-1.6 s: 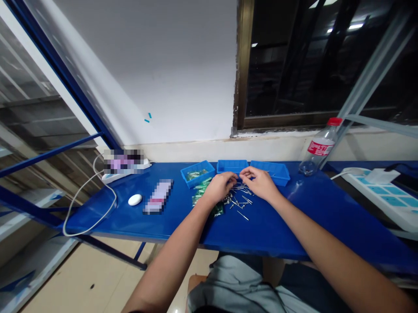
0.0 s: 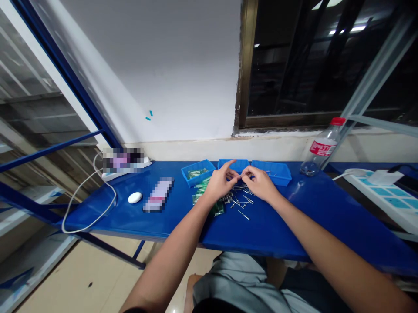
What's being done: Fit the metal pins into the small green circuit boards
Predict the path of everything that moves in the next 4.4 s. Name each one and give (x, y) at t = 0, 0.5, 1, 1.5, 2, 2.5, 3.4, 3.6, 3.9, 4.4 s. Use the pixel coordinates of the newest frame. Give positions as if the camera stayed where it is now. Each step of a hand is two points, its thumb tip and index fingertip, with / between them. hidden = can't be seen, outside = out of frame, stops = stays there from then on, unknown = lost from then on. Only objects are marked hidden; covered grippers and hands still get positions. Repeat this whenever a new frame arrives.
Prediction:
thin metal pin: (240, 177) (238, 175) (239, 174) (253, 166) hidden hidden hidden hidden hidden hidden
left hand: (237, 179)/(238, 161) (238, 173)/(233, 160) (238, 174)/(237, 160) (245, 187)/(245, 179) (240, 191)/(242, 186) (234, 185)/(240, 182) (239, 177)/(239, 174) (240, 182)/(240, 172) (236, 175)/(235, 166) (239, 174)/(239, 172)
right hand: (243, 177)/(242, 178) (238, 177)/(236, 179) (238, 176)/(239, 178) (253, 164)/(252, 168) (257, 162)/(255, 169) (242, 171)/(242, 176) (240, 179)/(241, 173) (241, 175)/(242, 172) (239, 175)/(239, 176) (240, 175)/(241, 176)

